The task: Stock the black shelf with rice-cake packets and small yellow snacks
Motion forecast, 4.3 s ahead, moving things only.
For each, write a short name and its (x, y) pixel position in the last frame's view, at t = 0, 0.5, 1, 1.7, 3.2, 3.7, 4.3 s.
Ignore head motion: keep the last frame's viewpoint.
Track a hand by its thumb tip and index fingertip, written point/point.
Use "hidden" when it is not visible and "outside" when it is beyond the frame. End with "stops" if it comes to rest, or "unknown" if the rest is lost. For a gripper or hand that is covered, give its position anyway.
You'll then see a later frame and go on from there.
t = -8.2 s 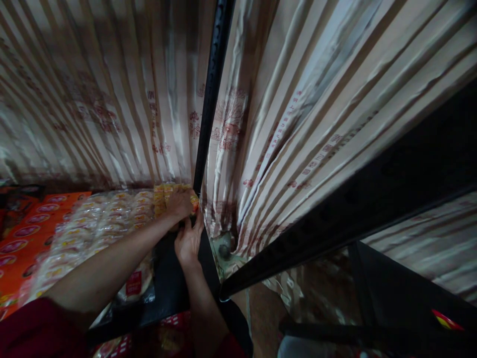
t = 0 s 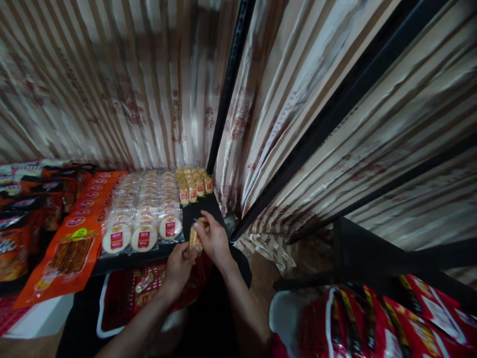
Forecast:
small yellow snack packet: (194, 237) (202, 227) (206, 224) (205, 219) (203, 201) (203, 197) (202, 193)
left hand: (200, 246)/(199, 251) (209, 232)/(206, 236) (208, 234)/(206, 234) (204, 214)/(203, 213) (201, 199)/(202, 199) (202, 199)/(204, 199) (206, 211)/(210, 207)
right hand: (197, 226)/(200, 213) (215, 227)/(208, 219) (217, 228)/(213, 213) (206, 226)/(207, 212) (204, 198)/(206, 193) (206, 199)/(204, 193) (208, 210)/(205, 201)

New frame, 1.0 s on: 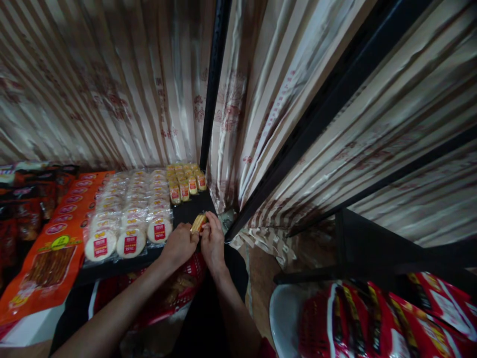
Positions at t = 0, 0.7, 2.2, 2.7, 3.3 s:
small yellow snack packet: (198, 223) (198, 217) (195, 198) (196, 194) (194, 189)
left hand: (198, 234)/(196, 235) (195, 212)/(194, 212) (191, 196)/(193, 196) (193, 197)/(196, 196) (197, 210)/(202, 204)
right hand: (208, 228)/(204, 212) (198, 225)/(199, 210) (196, 195)/(198, 190) (198, 196)/(196, 190) (200, 208)/(196, 199)

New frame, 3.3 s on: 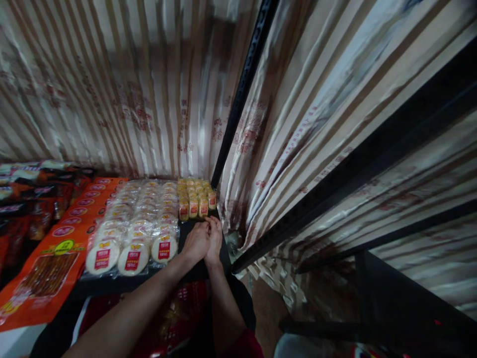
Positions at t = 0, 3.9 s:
right hand: (207, 230)/(205, 219) (148, 327)/(149, 313)

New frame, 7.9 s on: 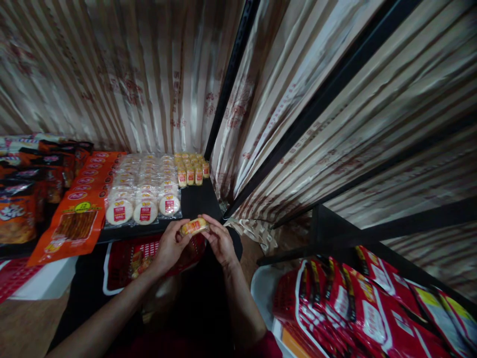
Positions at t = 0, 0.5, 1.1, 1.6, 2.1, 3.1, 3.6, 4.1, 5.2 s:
small yellow snack packet: (194, 227) (195, 220) (202, 208) (208, 189) (207, 180) (210, 170) (210, 171) (211, 172) hidden
left hand: (189, 234)/(189, 223) (191, 220)/(197, 214) (197, 206)/(207, 202) (204, 189)/(205, 180) (205, 179)/(205, 177) (208, 168)/(208, 167) (206, 167)/(208, 168) (210, 169)/(213, 169) (209, 169)/(211, 172)
right hand: (208, 226)/(204, 217) (201, 225)/(204, 221) (201, 215)/(203, 204) (207, 199)/(210, 190) (208, 195)/(210, 186) (206, 192)/(209, 177) (206, 193)/(207, 178) stops

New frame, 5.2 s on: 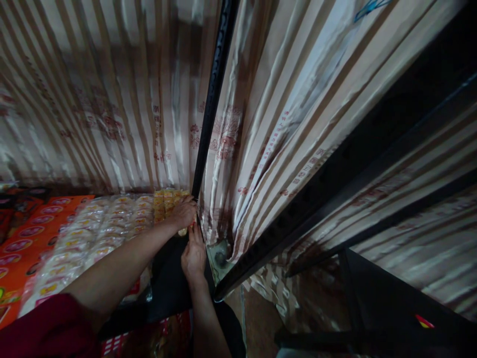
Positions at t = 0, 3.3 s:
left hand: (194, 212)/(197, 214) outside
right hand: (190, 247)/(189, 225) outside

